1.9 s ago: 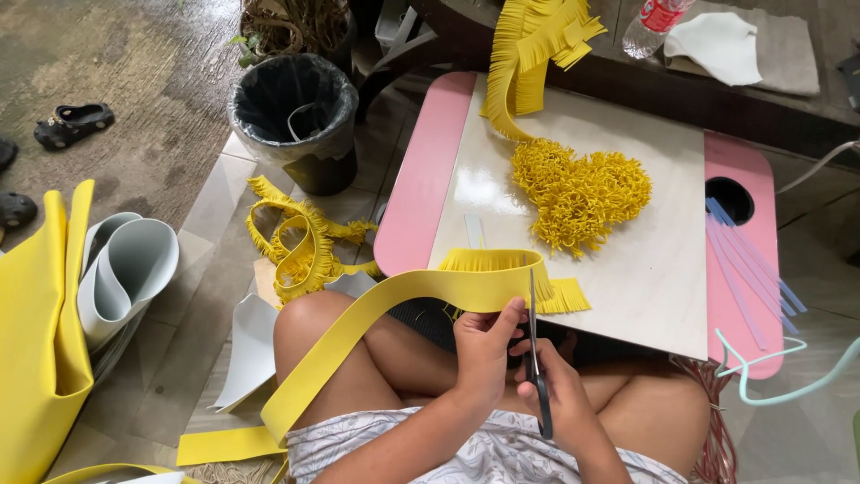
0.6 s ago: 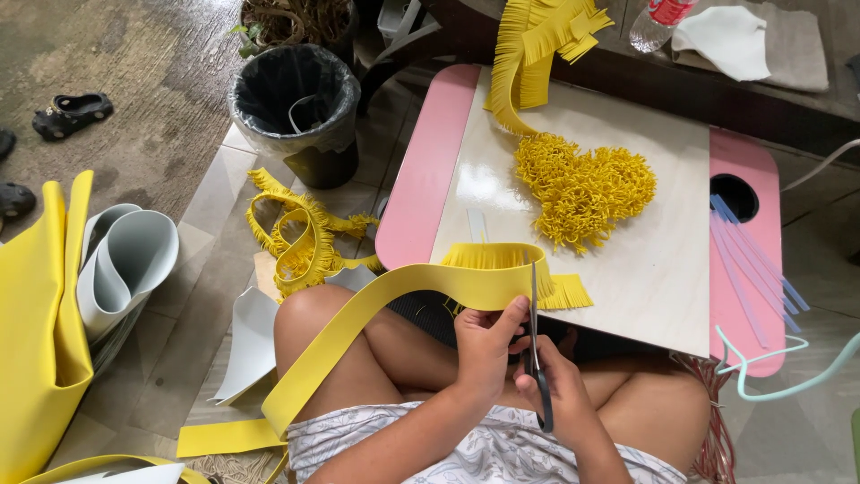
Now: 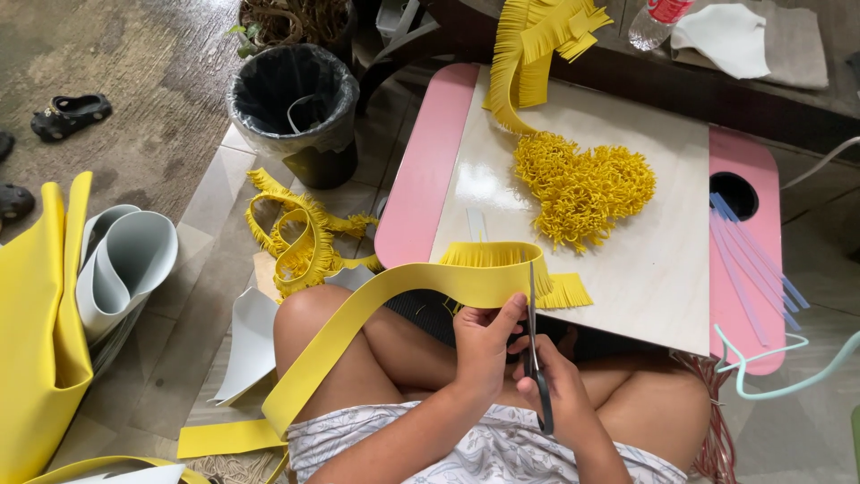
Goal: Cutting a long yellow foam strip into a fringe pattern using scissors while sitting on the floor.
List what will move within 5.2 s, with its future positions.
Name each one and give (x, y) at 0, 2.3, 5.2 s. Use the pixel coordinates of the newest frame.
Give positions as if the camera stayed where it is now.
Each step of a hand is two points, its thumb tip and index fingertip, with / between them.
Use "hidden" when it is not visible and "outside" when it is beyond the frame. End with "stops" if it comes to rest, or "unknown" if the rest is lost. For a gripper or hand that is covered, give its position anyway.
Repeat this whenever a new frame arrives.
black-handled scissors: (533, 350) (631, 297) (631, 297)
long yellow foam strip: (372, 296) (351, 399) hidden
left hand: (518, 300)/(520, 303) outside unknown
right hand: (518, 379)/(513, 352) (465, 415)/(459, 408) unknown

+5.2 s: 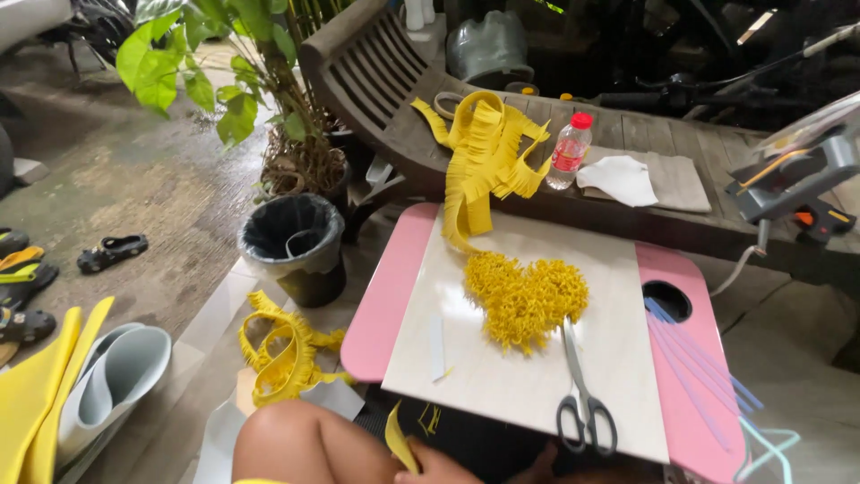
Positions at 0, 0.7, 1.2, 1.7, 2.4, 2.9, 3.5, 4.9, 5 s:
long yellow foam strip: hidden outside outside (388, 480) outside outside outside outside outside

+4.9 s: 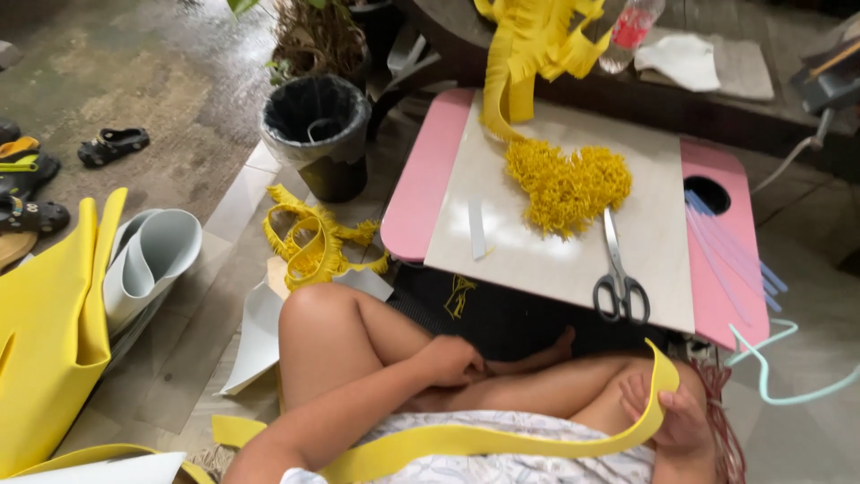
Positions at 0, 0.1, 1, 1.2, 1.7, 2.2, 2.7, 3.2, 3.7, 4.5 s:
long yellow foam strip: (464, 440) (466, 443) (654, 417) (662, 378) (665, 392) (662, 415) (584, 431) (446, 300) (440, 270) (446, 255)
left hand: (469, 378)/(478, 370) (471, 378)/(474, 374) (565, 310)/(562, 305) (567, 308)/(565, 305) (559, 301)/(559, 300) (548, 322)/(549, 325) (483, 359)/(493, 316) (496, 341)/(519, 344) (391, 260)/(398, 252) (217, 214)/(232, 212)
right hand: (665, 396)/(653, 401) (666, 399)/(656, 405) (671, 391)/(658, 398) (668, 383)/(654, 387) (673, 387)/(660, 393) (677, 384)/(669, 393) (664, 380)/(656, 382) (551, 320)/(544, 315) (567, 284)/(571, 273) (783, 304)/(794, 301)

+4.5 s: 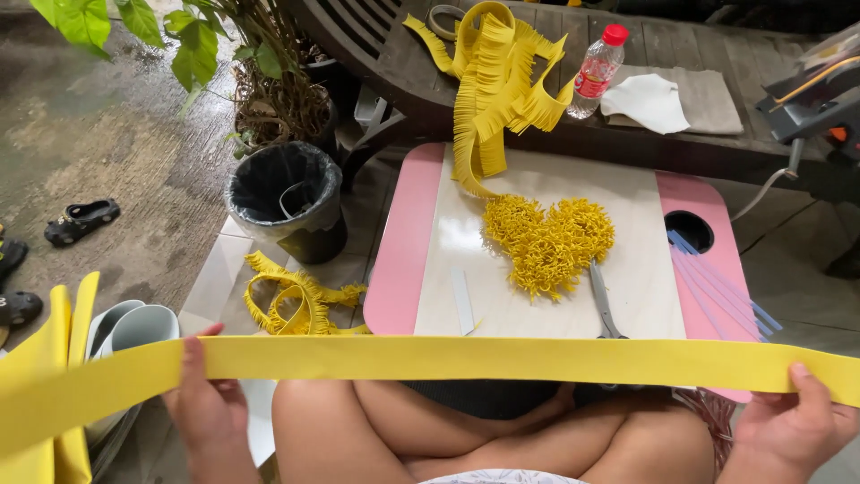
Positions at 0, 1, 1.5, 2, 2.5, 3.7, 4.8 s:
black-handled scissors: (605, 316) (605, 316) (613, 326) (594, 403) (527, 408) stops
long yellow foam strip: (443, 358) (367, 365) (355, 362) (364, 362) (368, 357) stops
left hand: (190, 342)/(206, 331) (455, 361)/(475, 362) (473, 354)/(469, 340) (484, 342)/(482, 329) (495, 350)/(496, 339) stops
right hand: (799, 373)/(810, 370) (550, 399)/(550, 393) (613, 365)/(627, 339) (593, 438)/(579, 402) (522, 438)/(504, 402) (511, 432)/(510, 413) (507, 436)/(511, 424)

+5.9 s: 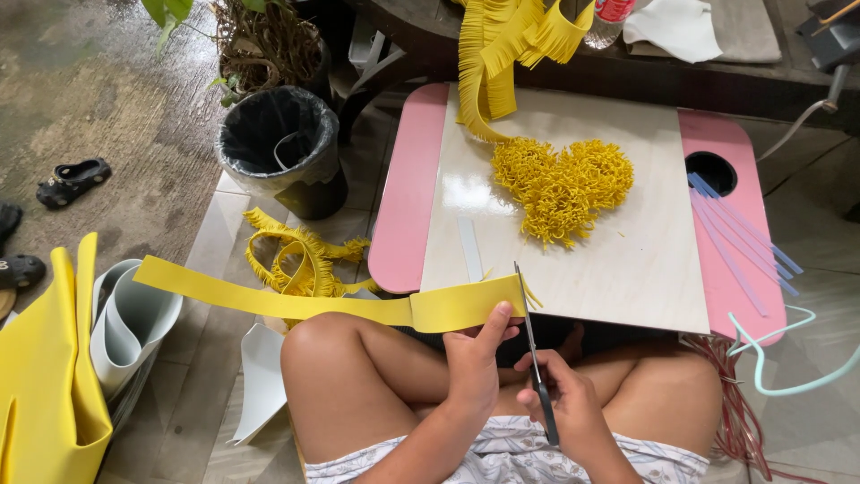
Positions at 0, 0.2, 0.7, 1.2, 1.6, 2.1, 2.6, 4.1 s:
right hand: (514, 393)/(520, 370) (511, 395)/(521, 363) (509, 393)/(524, 358) (507, 390)/(525, 359) stops

